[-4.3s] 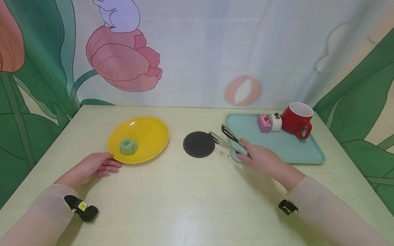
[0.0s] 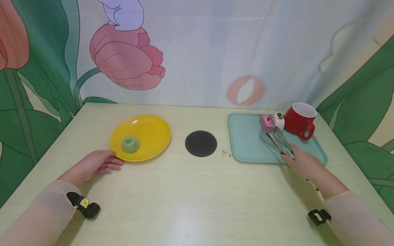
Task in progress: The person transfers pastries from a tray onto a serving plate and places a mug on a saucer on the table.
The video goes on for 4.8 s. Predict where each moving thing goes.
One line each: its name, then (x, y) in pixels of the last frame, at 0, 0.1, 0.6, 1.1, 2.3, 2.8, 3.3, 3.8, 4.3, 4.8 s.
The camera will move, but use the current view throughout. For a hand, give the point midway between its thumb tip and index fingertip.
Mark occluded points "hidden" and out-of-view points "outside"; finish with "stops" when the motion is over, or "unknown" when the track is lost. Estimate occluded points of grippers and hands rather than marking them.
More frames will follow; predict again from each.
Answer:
metal tongs: (278, 143) (278, 143) (279, 141) (277, 139) (274, 132) (273, 131) (273, 132) (274, 133) (272, 136) (269, 136)
pink cake slice with cherry: (267, 123) (267, 123) (267, 123) (267, 123) (267, 122) (266, 122) (265, 122) (264, 123) (262, 125) (258, 125)
right hand: (278, 148) (278, 148) (277, 146) (276, 145) (272, 140) (271, 138) (272, 138) (272, 139) (271, 141) (268, 143)

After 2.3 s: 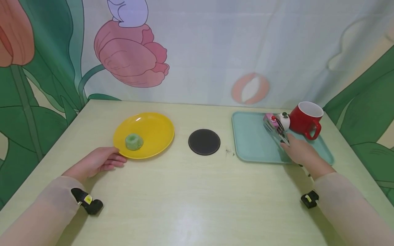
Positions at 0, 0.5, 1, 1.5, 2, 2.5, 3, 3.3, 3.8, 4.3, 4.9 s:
metal tongs: (279, 132) (277, 130) (278, 131) (279, 133) (277, 135) (273, 135) (270, 137) (267, 138) (259, 138) (250, 139) (239, 139)
pink cake slice with cherry: (272, 122) (271, 121) (270, 122) (269, 122) (267, 124) (262, 124) (259, 125) (254, 126) (246, 127) (237, 128) (226, 128)
right hand: (277, 140) (276, 137) (277, 138) (277, 139) (276, 141) (273, 142) (270, 144) (267, 144) (261, 145) (254, 145) (244, 145)

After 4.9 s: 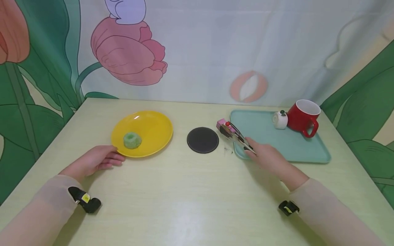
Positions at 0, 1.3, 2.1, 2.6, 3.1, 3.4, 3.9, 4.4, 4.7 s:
metal tongs: (238, 137) (217, 136) (208, 137) (204, 137) (198, 135) (195, 135) (190, 133) (181, 130) (177, 132)
pink cake slice with cherry: (225, 126) (205, 126) (196, 128) (191, 126) (185, 125) (182, 125) (177, 124) (168, 123) (164, 125)
right hand: (242, 143) (224, 141) (216, 141) (211, 140) (206, 139) (203, 138) (198, 138) (190, 137) (187, 137)

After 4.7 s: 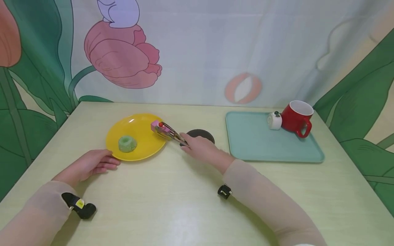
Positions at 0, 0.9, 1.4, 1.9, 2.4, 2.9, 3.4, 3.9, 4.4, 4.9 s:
metal tongs: (172, 134) (167, 133) (165, 133) (162, 130) (157, 128) (154, 127) (153, 127) (154, 126) (157, 125) (161, 128)
pink cake slice with cherry: (159, 127) (155, 126) (153, 127) (150, 125) (146, 125) stops
right hand: (182, 139) (178, 138) (176, 137) (173, 134) (170, 132) (167, 132) (166, 131) (166, 129) (170, 129) (174, 132)

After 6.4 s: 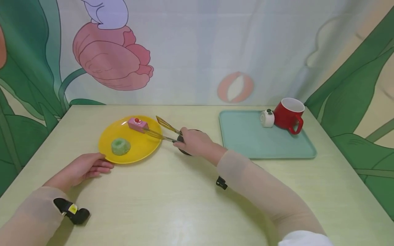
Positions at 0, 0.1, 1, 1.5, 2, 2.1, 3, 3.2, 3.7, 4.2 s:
metal tongs: (167, 131) (167, 131) (174, 132) (185, 133) (196, 133) (198, 134) (217, 133) (221, 131) (237, 131) (245, 132)
right hand: (180, 139) (182, 140) (188, 142) (200, 143) (209, 143) (210, 144) (226, 144) (231, 144) (244, 142) (250, 142)

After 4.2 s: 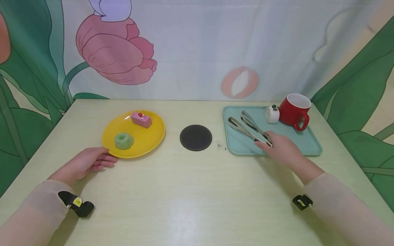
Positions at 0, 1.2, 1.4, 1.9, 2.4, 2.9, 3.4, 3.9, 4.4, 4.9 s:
metal tongs: (249, 128) (263, 130) (267, 131) (276, 134) (285, 139) (288, 138) (288, 136) (286, 131) (283, 126) (281, 122)
right hand: (254, 139) (265, 140) (269, 140) (277, 142) (285, 146) (288, 145) (288, 142) (285, 142) (282, 141) (280, 139)

